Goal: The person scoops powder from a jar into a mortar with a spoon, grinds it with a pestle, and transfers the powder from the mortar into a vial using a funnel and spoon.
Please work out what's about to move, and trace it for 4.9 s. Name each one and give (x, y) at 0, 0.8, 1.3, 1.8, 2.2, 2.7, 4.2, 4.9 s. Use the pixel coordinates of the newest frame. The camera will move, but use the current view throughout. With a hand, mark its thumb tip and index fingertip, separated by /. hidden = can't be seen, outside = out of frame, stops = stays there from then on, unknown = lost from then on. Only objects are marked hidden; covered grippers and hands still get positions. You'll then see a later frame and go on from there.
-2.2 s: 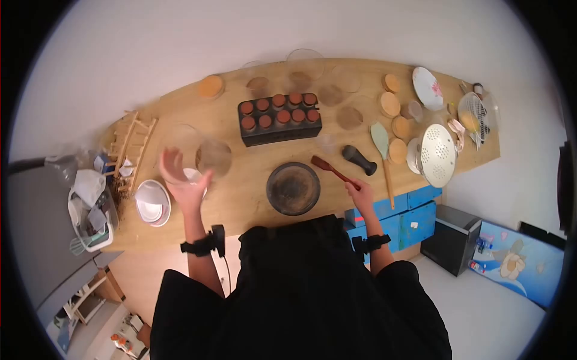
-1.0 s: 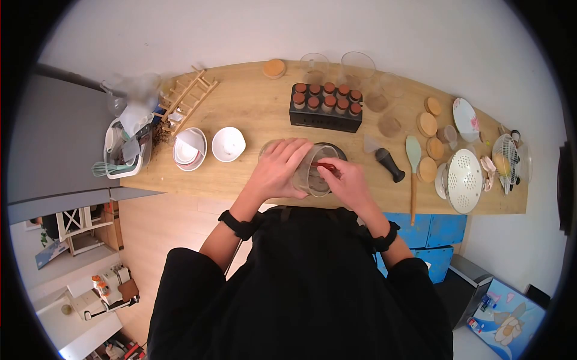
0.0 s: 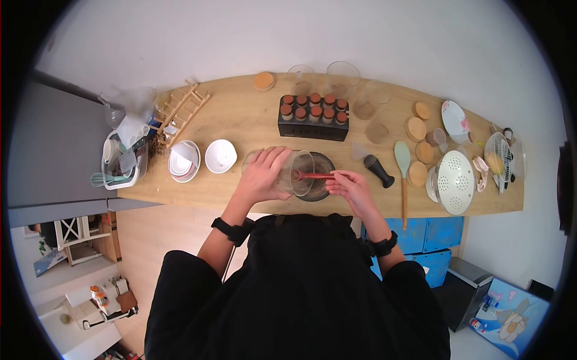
large clear glass jar: (281, 170) (267, 165) (269, 155) (249, 107) (260, 94) stops
red-brown wooden spoon: (317, 175) (337, 176) (335, 174) (356, 156) (345, 163) (334, 161) stops
black pestle: (379, 171) (379, 171) (379, 171) (379, 171) (379, 171) (378, 171) (302, 182) (315, 176)
left hand: (288, 192)/(289, 149) (271, 183)/(266, 143) (272, 174)/(262, 135) (263, 111)/(233, 101) (270, 99)/(240, 89) (262, 177)/(258, 165) (253, 203)/(251, 195) (267, 195)/(263, 187)
right hand: (338, 173)/(331, 172) (348, 184)/(348, 177) (350, 188)/(350, 182) (374, 184)/(371, 181) (355, 184)/(357, 183) (381, 183)/(389, 175) (303, 184)/(308, 174) (314, 174)/(321, 168)

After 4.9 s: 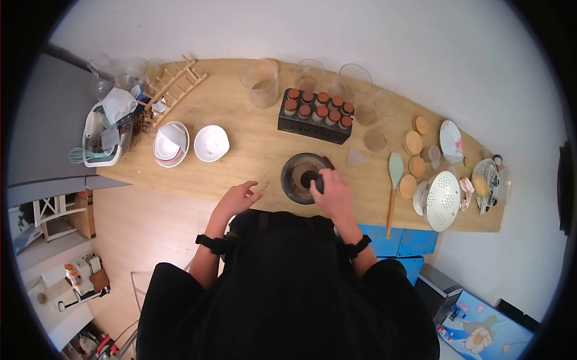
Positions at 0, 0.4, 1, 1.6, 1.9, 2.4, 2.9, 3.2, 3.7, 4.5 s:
black pestle: (314, 182) (322, 184) (308, 179) (311, 178) (338, 187) (359, 186) (359, 180) stops
glass vial: (289, 112) (289, 112) (289, 112) (289, 112) (289, 112) (288, 109) (293, 153) (312, 176) (313, 201) (289, 200)
brown vial cap: (290, 104) (290, 104) (290, 104) (290, 104) (290, 104) (291, 103) (286, 119) (328, 175) (333, 197) (332, 194)
left hand: (260, 194)/(255, 184) (260, 190)/(256, 179) (246, 191)/(243, 181) (243, 188)/(242, 175) (268, 144)/(265, 128) (296, 114)/(292, 102) (293, 133)/(298, 125) (322, 185)/(318, 165) (326, 201)/(322, 211) (296, 208)/(295, 212)
right hand: (314, 180)/(322, 175) (338, 175)/(333, 182) (316, 172)/(322, 172) (319, 169)/(324, 168) (354, 185)/(344, 192) (376, 190)/(369, 194) (375, 182)/(375, 185) (347, 170)/(345, 176) (337, 197)/(333, 190) (331, 199)/(334, 190)

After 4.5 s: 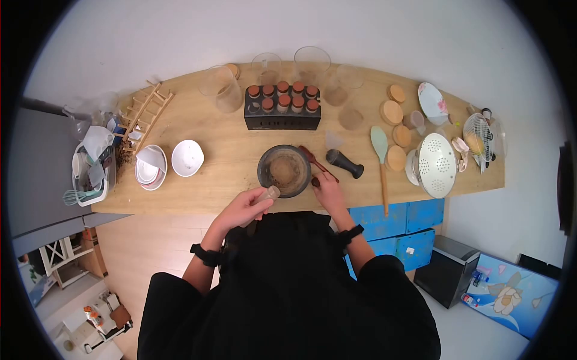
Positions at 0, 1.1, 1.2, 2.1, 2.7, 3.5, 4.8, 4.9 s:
red-brown wooden spoon: (318, 164) (313, 146) (293, 153) (289, 167) (289, 171) (300, 172) stops
glass vial: (265, 196) (243, 189) (245, 189) (242, 190) (243, 187) (259, 183) (255, 186) (249, 187)
translucent plastic funnel: (334, 139) (334, 139) (334, 139) (334, 139) (334, 139) (335, 132) (288, 186) (278, 183)
left hand: (271, 202)/(272, 207) (251, 194)/(249, 183) (253, 192)/(252, 181) (253, 194)/(248, 181) (252, 189)/(248, 175) (266, 187)/(263, 174) (300, 204)/(285, 185) (289, 201)/(275, 186)
right hand: (315, 187)/(316, 177) (347, 166)/(349, 156) (326, 176)/(324, 165) (318, 173)/(317, 170) (324, 175)/(318, 172) (335, 139)/(337, 136) (290, 183)/(292, 187) (300, 175)/(303, 178)

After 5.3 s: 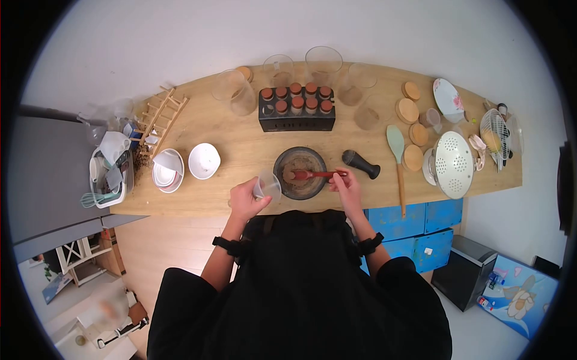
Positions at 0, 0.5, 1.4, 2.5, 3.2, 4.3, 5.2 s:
red-brown wooden spoon: (318, 175) (316, 176) (329, 195) (305, 176) (309, 179) (289, 212) (293, 181)
glass vial: (250, 195) (246, 195) (263, 194) (251, 195) (247, 194) (260, 195) (248, 195)
left hand: (272, 196)/(260, 187) (269, 195)/(257, 186) (262, 199)/(276, 179) (259, 199)/(262, 183) (260, 193)/(256, 182) (251, 195)/(278, 182) (251, 197)/(260, 185)
right hand: (334, 175)/(335, 170) (340, 172)/(335, 171) (353, 208)/(354, 199) (320, 179)/(320, 171) (335, 172)/(330, 173) (333, 218)/(333, 207) (312, 192)/(309, 184)

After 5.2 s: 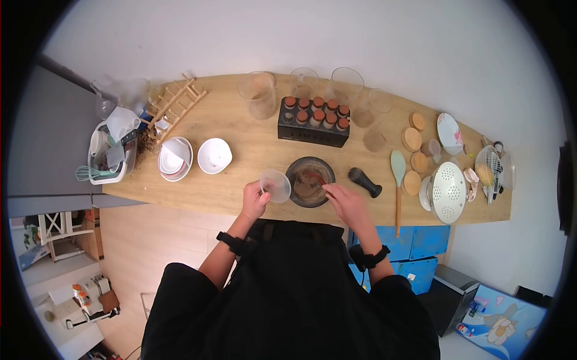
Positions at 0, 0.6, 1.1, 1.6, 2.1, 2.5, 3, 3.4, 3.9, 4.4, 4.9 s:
red-brown wooden spoon: (321, 182) (326, 186) (323, 189) (326, 189) (344, 188) (319, 188) (327, 185) (328, 190) (324, 187) (332, 185) (348, 185)
glass vial: (264, 193) (261, 195) (260, 194) (269, 188) (276, 196) (268, 192) (261, 188) (253, 188) (253, 188) (270, 183) (276, 187)
translucent plastic funnel: (275, 186) (275, 190) (275, 189) (286, 184) (279, 179) (276, 184) (271, 183) (265, 181) (266, 181) (285, 178) (278, 168)
left hand: (269, 194)/(274, 186) (276, 196)/(273, 186) (276, 196)/(272, 186) (288, 192)/(283, 178) (253, 179)/(287, 185) (261, 190)/(281, 185) (261, 188)/(275, 183) (255, 186)/(268, 182) (261, 186)/(266, 180) (284, 184)/(283, 173) (253, 167)/(288, 174)
right hand: (327, 199)/(325, 191) (337, 185)/(338, 182) (345, 187)/(338, 187) (351, 196)/(346, 190) (361, 204)/(361, 196) (326, 204)/(324, 195) (334, 190)/(336, 183) (336, 186)/(339, 187) (345, 186)/(339, 187) (363, 193)/(355, 188) (370, 204)/(370, 195)

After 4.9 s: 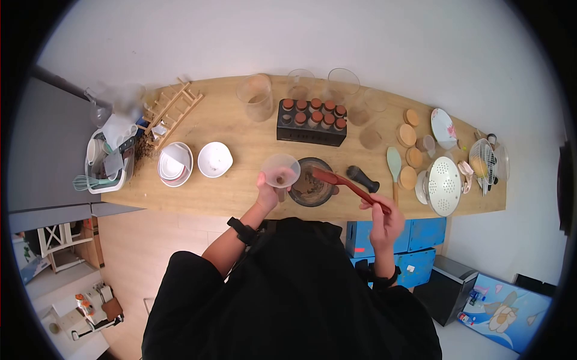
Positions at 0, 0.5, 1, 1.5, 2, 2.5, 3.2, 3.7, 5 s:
red-brown wooden spoon: (351, 186) (319, 186) (319, 188) (325, 184) (326, 188) (333, 193) (319, 187) (319, 190) (327, 190)
glass vial: (280, 190) (268, 189) (267, 188) (262, 191) (261, 186) (283, 186) (272, 189) (268, 189) (283, 184)
translucent plastic funnel: (281, 171) (273, 178) (278, 181) (276, 184) (278, 180) (294, 180) (279, 176) (279, 181) (295, 180)
left hand: (258, 171)/(291, 176) (260, 183)/(278, 180) (266, 184)/(277, 182) (274, 189)/(273, 183) (278, 186)/(273, 180) (291, 189)/(295, 178) (261, 174)/(283, 180) (269, 181)/(278, 184) (295, 186)/(293, 176)
right hand: (372, 204)/(371, 195) (327, 199)/(326, 190) (326, 197)/(326, 189) (346, 183)/(340, 185) (352, 188)/(343, 188) (357, 210)/(353, 200) (328, 200)/(327, 190) (326, 198)/(326, 189) (348, 205)/(346, 195)

